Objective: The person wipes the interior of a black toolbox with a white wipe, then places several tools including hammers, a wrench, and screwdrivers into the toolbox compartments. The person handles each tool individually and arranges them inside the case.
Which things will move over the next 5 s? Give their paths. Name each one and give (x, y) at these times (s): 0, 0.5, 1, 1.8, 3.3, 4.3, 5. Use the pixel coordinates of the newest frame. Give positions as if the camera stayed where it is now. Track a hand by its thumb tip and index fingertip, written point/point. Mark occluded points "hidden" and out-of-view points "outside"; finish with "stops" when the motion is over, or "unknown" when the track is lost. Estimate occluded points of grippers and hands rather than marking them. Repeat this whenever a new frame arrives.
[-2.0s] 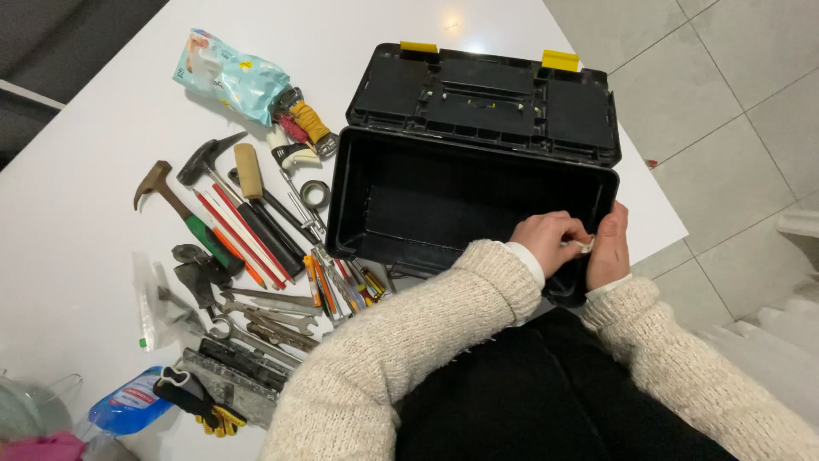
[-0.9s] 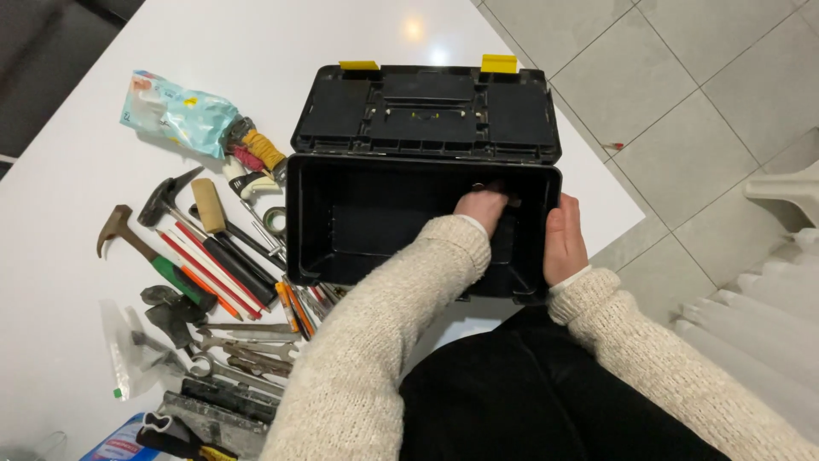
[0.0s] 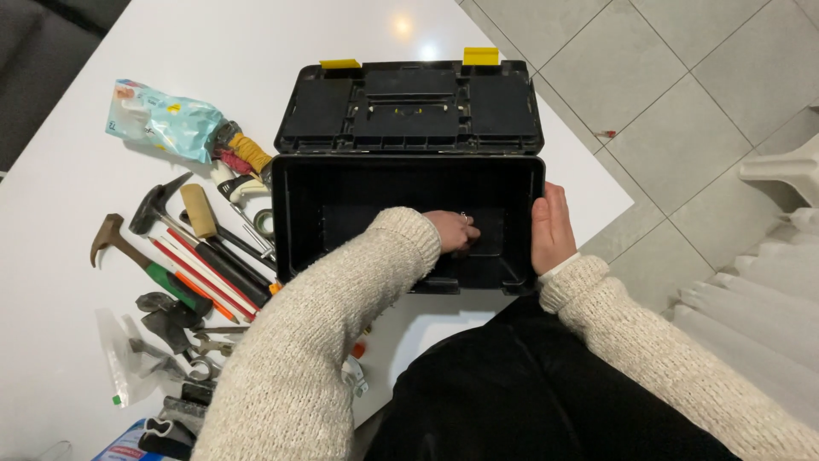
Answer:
white wipe: (465, 220) (452, 231) (438, 196) (464, 222) (487, 223) (465, 241) (427, 233)
left hand: (465, 240)/(456, 242) (455, 231)/(451, 234) (431, 201)/(421, 195) (465, 240)/(466, 247) (482, 242)/(482, 243) (463, 244)/(467, 226) (430, 221)/(416, 220)
right hand: (543, 197)/(527, 187) (544, 199)/(529, 185) (543, 198)/(526, 185) (544, 199)/(527, 185) (546, 197)/(529, 185) (512, 225)/(500, 207) (430, 242)/(432, 238)

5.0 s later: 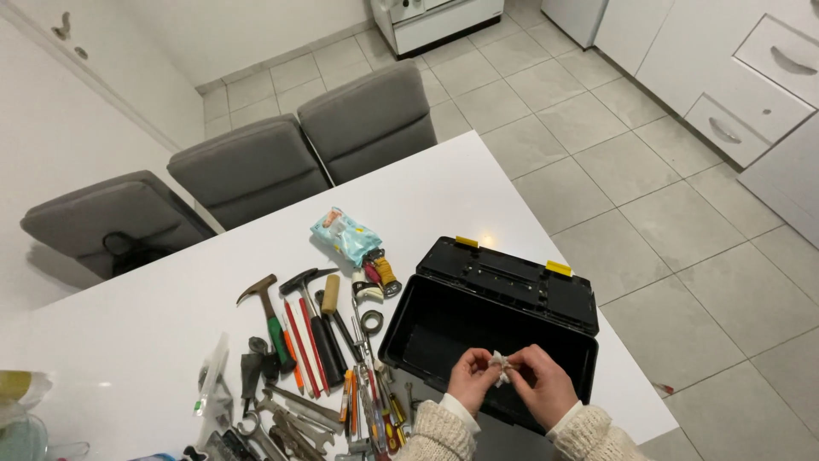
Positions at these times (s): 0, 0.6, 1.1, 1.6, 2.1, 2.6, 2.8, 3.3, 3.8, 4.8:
white wipe: (500, 368) (491, 360) (495, 360) (491, 358) (509, 353) (481, 359) (480, 384) (439, 372) (444, 394) (439, 387)
black toolbox with yellow latches: (493, 328) (493, 328) (493, 328) (493, 328) (494, 321) (490, 315) (486, 311) (485, 307) (484, 310) (490, 316)
left hand: (501, 364)/(491, 359) (490, 363)/(483, 361) (498, 364)/(488, 366) (496, 361)/(488, 365) (395, 330)/(386, 314) (383, 330)/(387, 318) (381, 329)/(387, 318) (382, 330)/(387, 321) stops
right hand: (506, 367)/(508, 366) (493, 382)/(493, 361) (498, 370)/(499, 365) (498, 365)/(496, 361) (514, 357)/(512, 348) (489, 359)/(482, 354) (485, 380)/(481, 378) (440, 371)/(437, 368) (454, 397)/(454, 393) (446, 390)/(447, 385)

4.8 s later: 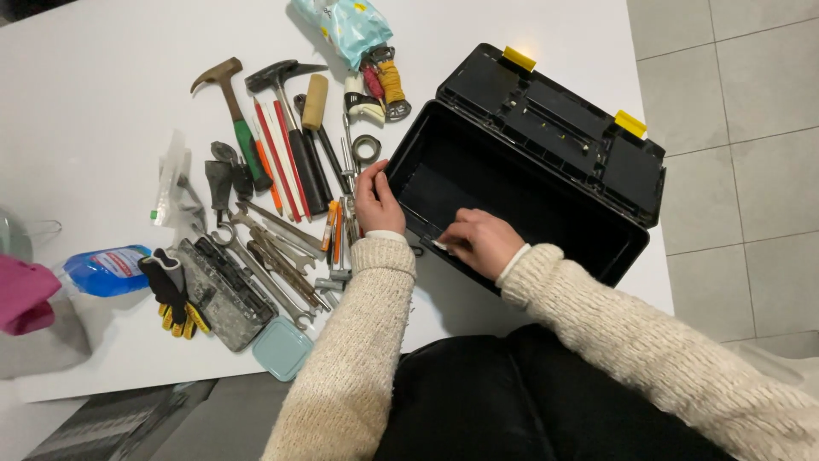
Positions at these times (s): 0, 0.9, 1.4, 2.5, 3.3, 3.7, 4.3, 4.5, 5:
white wipe: (440, 245) (486, 280) hidden (664, 242) (632, 290) (638, 278) (640, 125) (617, 85) (603, 110)
black toolbox with yellow latches: (527, 177) (520, 175) (524, 179) (522, 190) (510, 180) (522, 173) (505, 174) (497, 174) (497, 174)
left hand: (379, 173)/(385, 162) (376, 170)/(384, 162) (378, 172)/(385, 164) (453, 249)/(415, 221) (434, 135)/(433, 85) (462, 131)/(471, 106) (498, 299)/(486, 283) (506, 286)/(491, 274) (505, 285)/(491, 278)
right hand: (447, 249)/(450, 245) (493, 284)/(493, 282) (422, 246)/(425, 249) (672, 239)/(678, 234) (637, 291)/(644, 280) (644, 280)/(650, 269) (645, 121)/(643, 116) (622, 89)/(620, 80) (610, 116)/(608, 107)

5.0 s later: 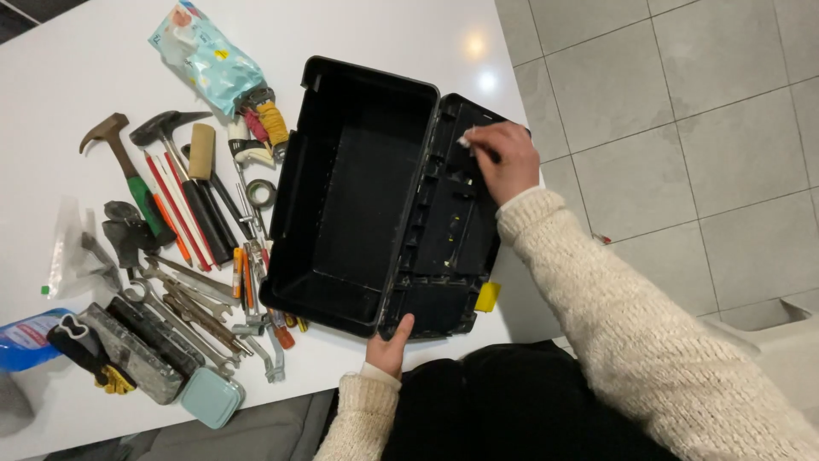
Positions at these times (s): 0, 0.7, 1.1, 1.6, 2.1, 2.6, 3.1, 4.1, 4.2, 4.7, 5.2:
white wipe: (465, 140) (498, 125) (497, 155) (493, 176) (480, 201) (459, 257) (487, 219) (441, 177) (440, 192) (427, 277) (470, 206)
right hand: (474, 145)/(468, 137) (501, 135)/(499, 128) (502, 163)/(499, 155) (498, 183)/(500, 180) (486, 208)/(484, 202) (466, 263)/(462, 264) (489, 229)/(489, 226) (448, 185)/(446, 180) (444, 200)/(442, 195) (430, 290)/(424, 286) (482, 216)/(474, 218)

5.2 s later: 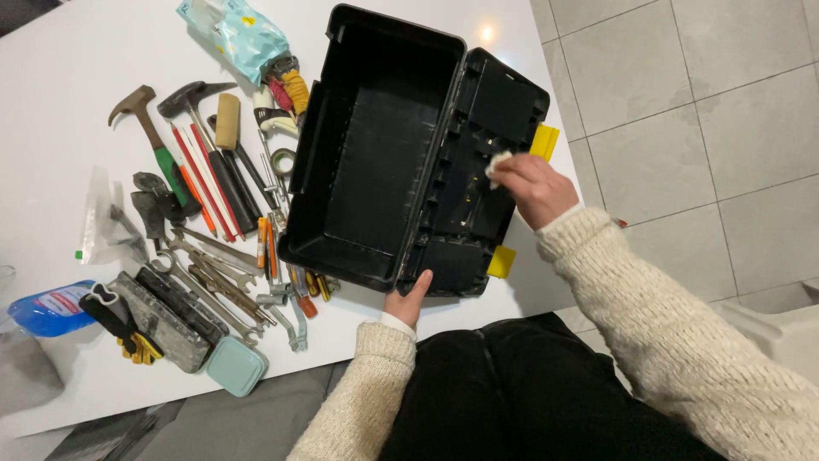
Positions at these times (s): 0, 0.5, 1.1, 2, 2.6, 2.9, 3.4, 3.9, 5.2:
white wipe: (496, 166) (505, 166) (448, 252) (429, 285) (480, 264) (469, 253) (466, 255) (466, 268) (489, 164)
left hand: (427, 278)/(411, 277) (433, 278)/(416, 275) (427, 266)/(419, 269) (412, 261)/(415, 265) (408, 262)/(408, 270) (410, 261)/(410, 270) (412, 260)/(412, 266) (409, 260)/(408, 268) (419, 263)/(412, 275)
right hand: (509, 175)/(501, 179) (512, 169)/(510, 177) (454, 273)/(443, 264) (433, 300)/(429, 298) (484, 272)/(482, 272) (472, 260)/(471, 255) (469, 262)/(469, 260) (471, 274)/(469, 275) (492, 167)/(501, 170)

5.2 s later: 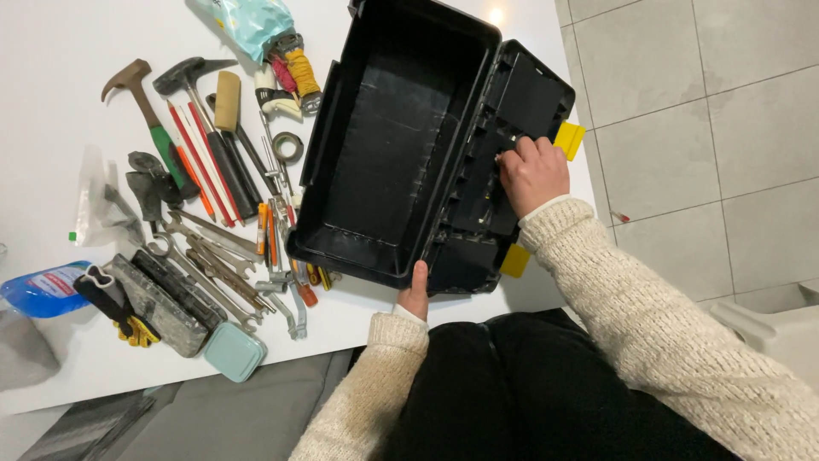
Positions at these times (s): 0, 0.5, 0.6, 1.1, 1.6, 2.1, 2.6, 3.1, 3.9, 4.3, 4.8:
white wipe: (499, 158) (511, 165) (515, 167) (526, 174) (497, 158) (469, 214) (490, 173) (474, 215) (488, 207) hidden hidden
left hand: (424, 257)/(415, 267) (423, 260)/(415, 267) (416, 254)/(408, 255) (406, 248)/(394, 245) (436, 269)/(413, 256) stops
right hand: (503, 160)/(512, 164) (519, 181)/(519, 180) (517, 187)/(518, 187) (530, 181)/(531, 170) (499, 162)/(506, 163) (474, 218)/(473, 214) (498, 177)/(498, 177) (477, 226)/(480, 219) (492, 211)/(491, 204) (475, 214)/(481, 214) (480, 204)/(485, 209)

